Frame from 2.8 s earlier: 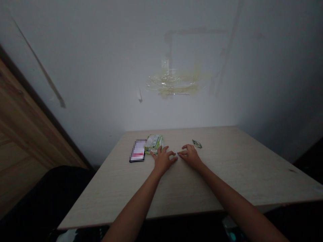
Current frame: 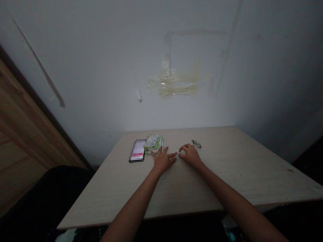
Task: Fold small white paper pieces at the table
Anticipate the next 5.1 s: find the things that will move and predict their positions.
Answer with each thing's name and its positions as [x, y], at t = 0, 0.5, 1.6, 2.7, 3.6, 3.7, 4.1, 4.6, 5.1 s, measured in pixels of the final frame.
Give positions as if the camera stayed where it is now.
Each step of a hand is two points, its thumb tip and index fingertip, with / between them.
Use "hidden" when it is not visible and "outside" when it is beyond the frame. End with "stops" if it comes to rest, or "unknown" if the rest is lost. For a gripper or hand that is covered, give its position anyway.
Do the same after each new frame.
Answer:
right hand: [179, 154]/[180, 151] [180, 157]/[180, 152] [179, 158]/[180, 151] [178, 161]/[180, 151] [177, 160]/[179, 151] [178, 160]/[179, 152] [177, 161]/[179, 151] [176, 162]/[179, 151] [180, 156]/[179, 150]

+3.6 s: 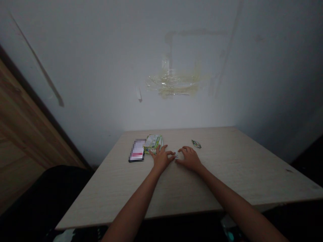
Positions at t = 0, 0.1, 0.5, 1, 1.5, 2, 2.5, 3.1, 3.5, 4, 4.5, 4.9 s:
small white folded paper piece: [179, 156] [179, 156] [179, 157] [179, 157] [177, 156] [177, 155] [177, 152] [178, 151] [178, 150] [177, 147] [177, 148] [177, 150]
left hand: [175, 157]/[174, 154] [175, 157]/[174, 154] [175, 156]/[174, 154] [175, 157]/[174, 154] [174, 157]/[174, 152] [175, 157]/[175, 154] [178, 157]/[176, 153] [177, 155]/[176, 151] [177, 155]/[176, 150] [176, 151]/[176, 147] [176, 151]/[175, 150] [175, 151]/[175, 151]
right hand: [177, 160]/[179, 151] [178, 160]/[179, 152] [177, 161]/[179, 151] [176, 162]/[179, 151] [180, 156]/[178, 150] [179, 157]/[179, 150] [180, 153]/[179, 149] [179, 153]/[180, 149] [179, 152]/[179, 148] stops

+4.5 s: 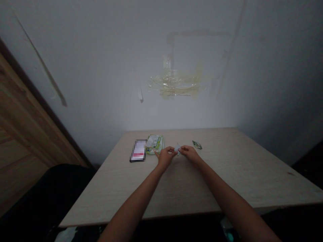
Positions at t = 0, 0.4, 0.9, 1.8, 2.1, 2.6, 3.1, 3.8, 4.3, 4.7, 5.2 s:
right hand: [179, 150]/[179, 152] [179, 151]/[179, 153] [178, 153]/[178, 154] [179, 152]/[178, 154] [179, 153]/[177, 154] [179, 153]/[179, 155] [179, 153]/[177, 153] [179, 153]/[179, 153] [181, 151]/[180, 149] [198, 147]/[200, 141] [194, 148]/[192, 145]

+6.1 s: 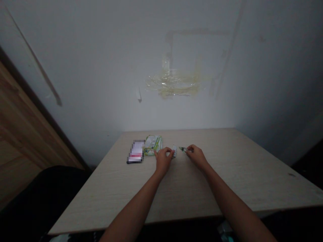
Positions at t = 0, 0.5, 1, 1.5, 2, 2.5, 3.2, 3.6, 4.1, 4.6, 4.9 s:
green-patterned folded paper piece: [184, 150] [180, 149] [177, 149] [176, 150] [176, 151] stops
right hand: [187, 151]/[187, 150] [181, 150]/[184, 144] [178, 152]/[180, 148] [177, 152]/[176, 147] [178, 152]/[177, 146] [178, 153]/[177, 147] [176, 157]/[176, 148] [179, 155]/[178, 150] [182, 156]/[179, 147] stops

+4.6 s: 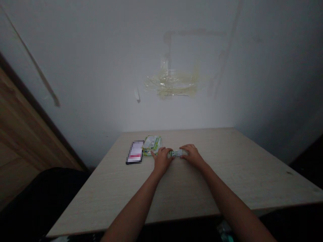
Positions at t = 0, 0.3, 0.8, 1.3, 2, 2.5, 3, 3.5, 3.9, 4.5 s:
left hand: [173, 157]/[173, 151] [172, 156]/[173, 151] [172, 156]/[174, 152] [172, 155]/[174, 152] [172, 154]/[173, 151] [172, 154]/[173, 152] [172, 154]/[174, 152] [172, 155]/[173, 152] [172, 157]/[174, 157] [172, 156]/[174, 159]
right hand: [181, 156]/[180, 149] [181, 156]/[179, 148] [181, 156]/[179, 151] [180, 157]/[179, 152] [182, 156]/[181, 151] [181, 156]/[181, 151] [182, 156]/[181, 152] [182, 156]/[181, 151] [181, 157]/[181, 156] [181, 157]/[181, 157]

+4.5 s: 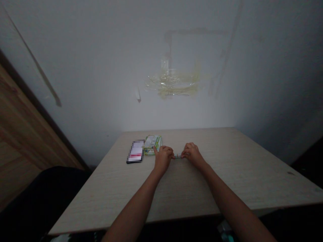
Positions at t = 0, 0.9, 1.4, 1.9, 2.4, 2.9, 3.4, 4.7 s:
small white folded paper piece: [177, 157] [177, 154] [177, 155] [177, 155] [176, 155] [176, 154] [183, 149] [196, 144]
green-patterned folded paper piece: [177, 157] [177, 154] [177, 155] [177, 155] [176, 155] [176, 154] [182, 149] [196, 144]
left hand: [173, 155]/[175, 158] [174, 154]/[174, 150] [173, 154]/[173, 155] [173, 155]/[174, 157] [173, 154]/[173, 154] [172, 152]/[172, 153] [173, 154]/[174, 154] [173, 155]/[175, 155]
right hand: [181, 157]/[181, 156] [182, 152]/[181, 149] [180, 154]/[179, 154] [180, 154]/[179, 154] [180, 153]/[179, 152] [182, 154]/[179, 154] [189, 150]/[186, 148] [199, 147]/[198, 146]

